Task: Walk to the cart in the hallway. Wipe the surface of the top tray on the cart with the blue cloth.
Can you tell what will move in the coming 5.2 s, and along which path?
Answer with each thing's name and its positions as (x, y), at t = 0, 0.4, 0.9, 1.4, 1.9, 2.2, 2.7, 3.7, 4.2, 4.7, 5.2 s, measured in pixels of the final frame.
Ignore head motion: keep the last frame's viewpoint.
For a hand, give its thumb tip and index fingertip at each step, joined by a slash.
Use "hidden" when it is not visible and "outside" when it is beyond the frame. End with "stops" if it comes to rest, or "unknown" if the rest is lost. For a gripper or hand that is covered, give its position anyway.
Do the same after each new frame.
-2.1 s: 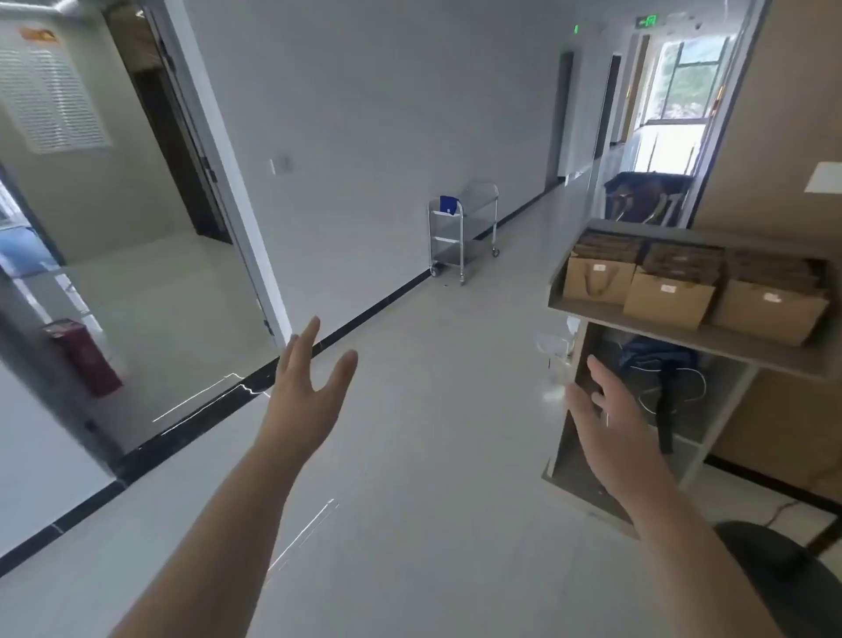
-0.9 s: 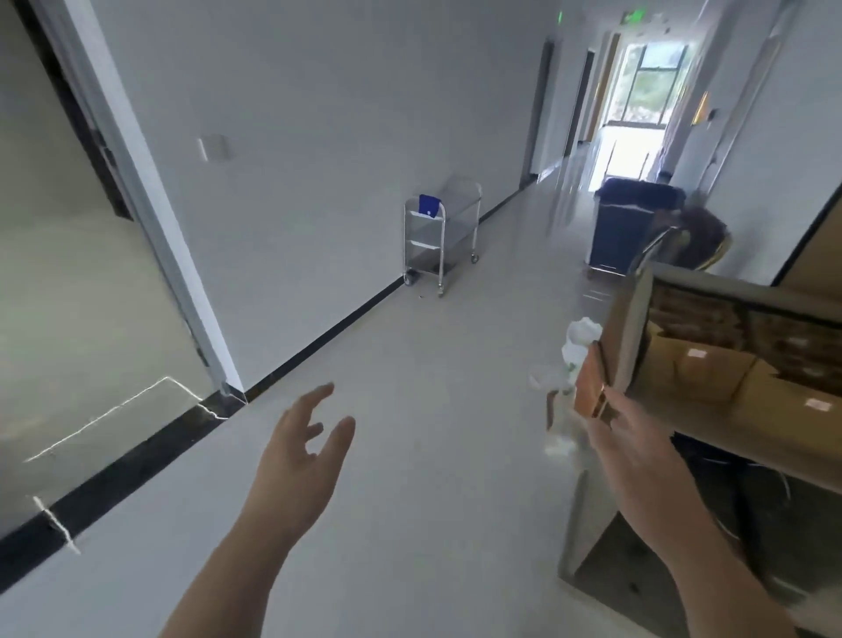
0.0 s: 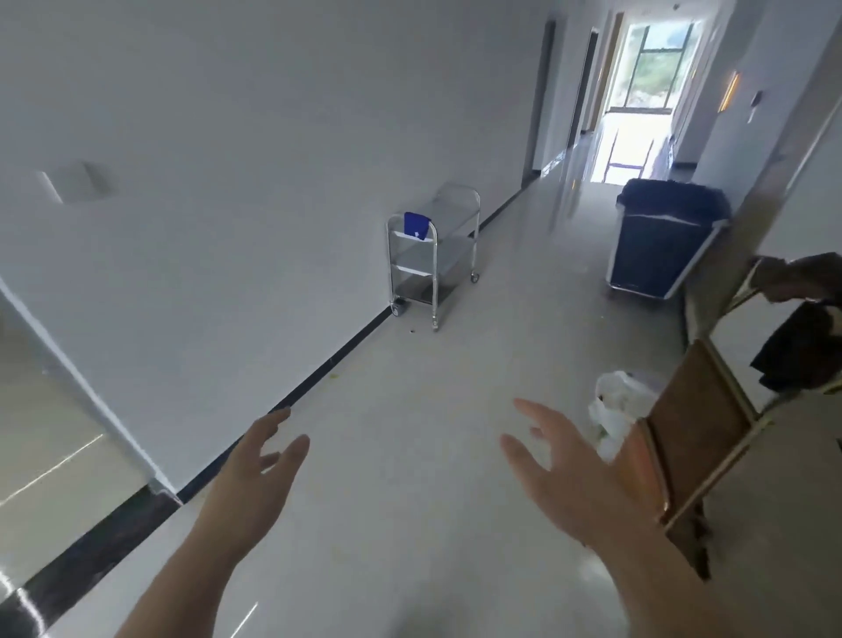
blue cloth: (416, 225) (416, 225) (416, 225) (416, 225) (416, 225) (416, 225) (416, 225) (419, 223) (431, 193) (420, 227) (417, 239)
left hand: (305, 432)/(296, 405) (355, 268)/(351, 252) (436, 222)/(428, 211) (439, 208)/(431, 202) (468, 162)/(464, 157) (461, 175)/(455, 173) (441, 170)/(433, 166) (416, 212)/(403, 214) (426, 182)/(426, 184) (415, 216)/(412, 220) (414, 217)/(411, 223)
right hand: (502, 435)/(510, 398) (537, 294)/(554, 277) (561, 234)/(575, 231) (506, 204)/(512, 200) (529, 162)/(537, 164) (531, 173)/(537, 177) (480, 159)/(480, 160) (447, 171)/(442, 172) (424, 180)/(425, 187) (422, 221)/(422, 223) (426, 235)/(423, 235)

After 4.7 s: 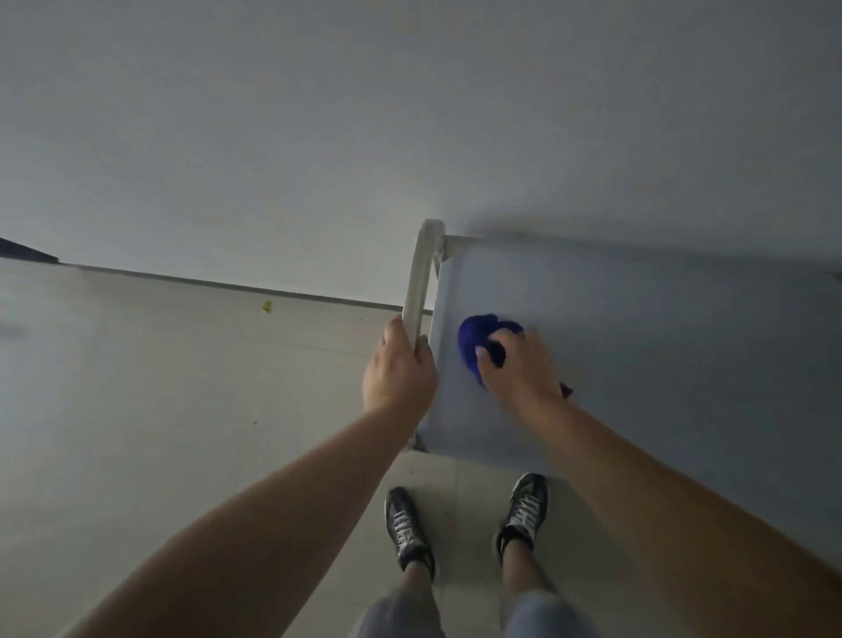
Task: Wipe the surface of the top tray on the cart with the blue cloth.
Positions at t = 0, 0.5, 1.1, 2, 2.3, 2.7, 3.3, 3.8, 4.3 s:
blue cloth: (492, 345) (451, 351) (486, 316) (464, 343) (589, 370) (506, 329) (635, 328) (534, 360) (522, 313)
left hand: (420, 337)/(407, 331) (418, 335)/(405, 328) (416, 337)/(401, 329) (415, 335)/(405, 345) (417, 335)/(405, 343) (416, 334)/(404, 345) (489, 404)/(481, 379) stops
right hand: (481, 351)/(490, 351) (424, 395)/(429, 379) (503, 315)/(497, 284) (457, 378)/(470, 352) (589, 375)/(612, 366) (496, 344)/(515, 328) (641, 311)/(652, 322) (555, 389)/(541, 353) (520, 324)/(527, 298)

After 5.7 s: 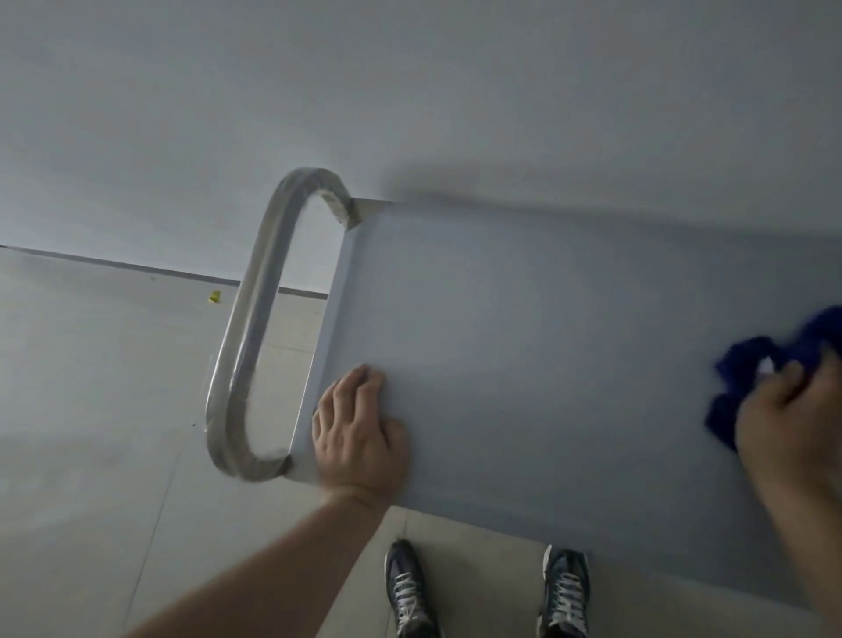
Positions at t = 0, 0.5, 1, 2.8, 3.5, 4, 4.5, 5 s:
blue cloth: (770, 368) (363, 312) (568, 341) hidden (805, 489) (422, 360) (694, 285) (401, 350)
right hand: (767, 366)/(792, 345) (358, 329)/(356, 300) (564, 346)/(578, 316) unknown

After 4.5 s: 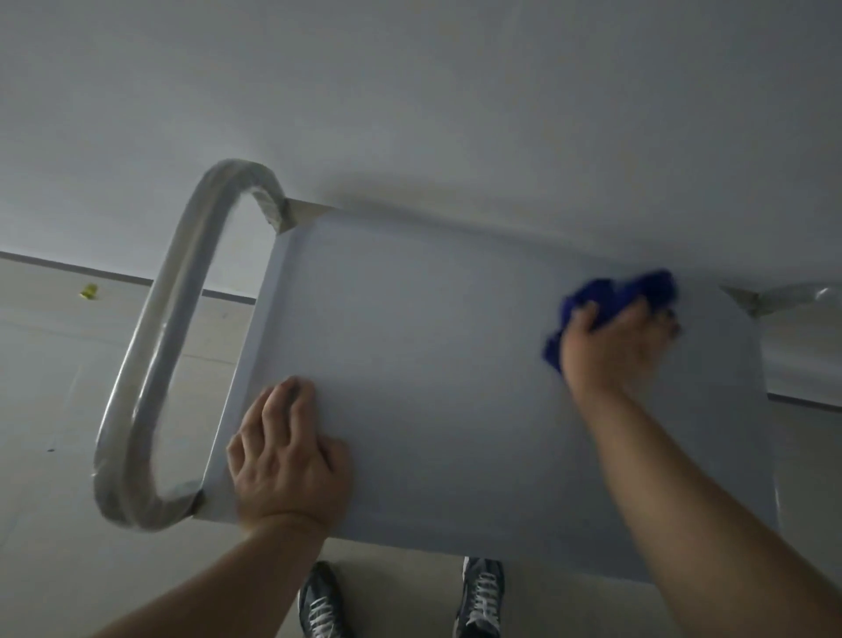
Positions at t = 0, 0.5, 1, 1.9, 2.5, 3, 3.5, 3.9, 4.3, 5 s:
blue cloth: (605, 309) (341, 366) (402, 387) (323, 272) (273, 318) (253, 383) (293, 242) (261, 348) (285, 282) (452, 327)
left hand: (322, 442)/(301, 393) (326, 434)/(304, 394) (346, 432)/(350, 394) (325, 261)/(287, 234) (240, 308)/(235, 332) (220, 378)/(223, 402) (276, 230)/(266, 255) (232, 339)/(232, 365) (278, 301)/(232, 280) (479, 369)/(465, 317)
right hand: (588, 310)/(632, 311) (371, 391)/(360, 345) (514, 386)/(513, 386) (514, 381)/(517, 384) (511, 385)/(514, 384) (512, 385)/(512, 384) (512, 379)/(517, 382) (508, 383)/(511, 380) (509, 381)/(515, 381) (516, 374)/(517, 373)

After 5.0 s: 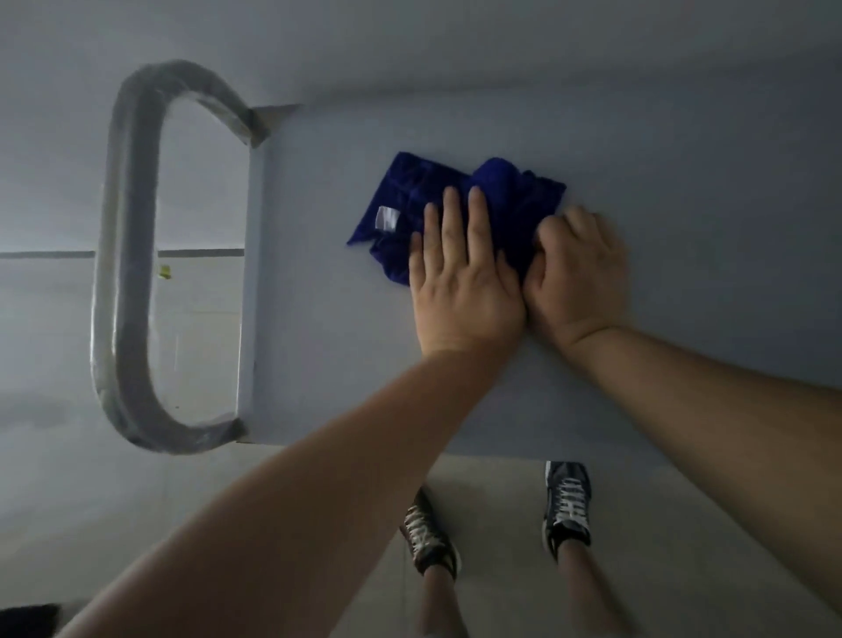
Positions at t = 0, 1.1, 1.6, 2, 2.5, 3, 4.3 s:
blue cloth: (454, 213) outside (836, 241) (834, 135) (834, 261) outside outside
left hand: (496, 258)/(468, 198) (486, 341)/(484, 299) (475, 272)/(462, 221) (476, 274)/(462, 216) (477, 268)/(458, 217) (471, 270)/(454, 218) (468, 267)/(456, 217)
right hand: (545, 256)/(547, 256) outside outside outside outside outside outside

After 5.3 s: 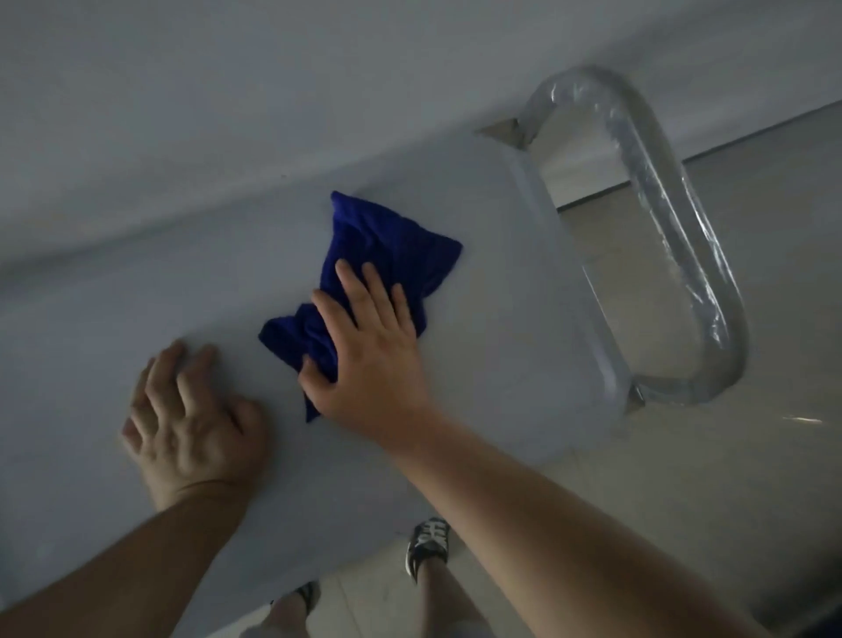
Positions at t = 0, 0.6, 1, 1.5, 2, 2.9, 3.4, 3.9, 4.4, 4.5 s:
blue cloth: (364, 283) (551, 326) (442, 407) (523, 417) (486, 429) (509, 415) (609, 373) (432, 466) (607, 373) (582, 390)
left hand: (237, 406)/(202, 356) (236, 405)/(205, 358) (236, 406)/(207, 357) (236, 406)/(213, 358) (240, 412)/(264, 370) (412, 348)/(448, 302) (415, 349)/(453, 301) stops
right hand: (313, 359)/(328, 295) (502, 307)/(569, 290) (367, 442)/(430, 375) (510, 405)/(558, 404) (472, 434)/(485, 434) (544, 412)/(558, 451) (654, 390)/(647, 414) (474, 480)/(459, 478) (661, 387)/(645, 401) (624, 408)/(606, 422)

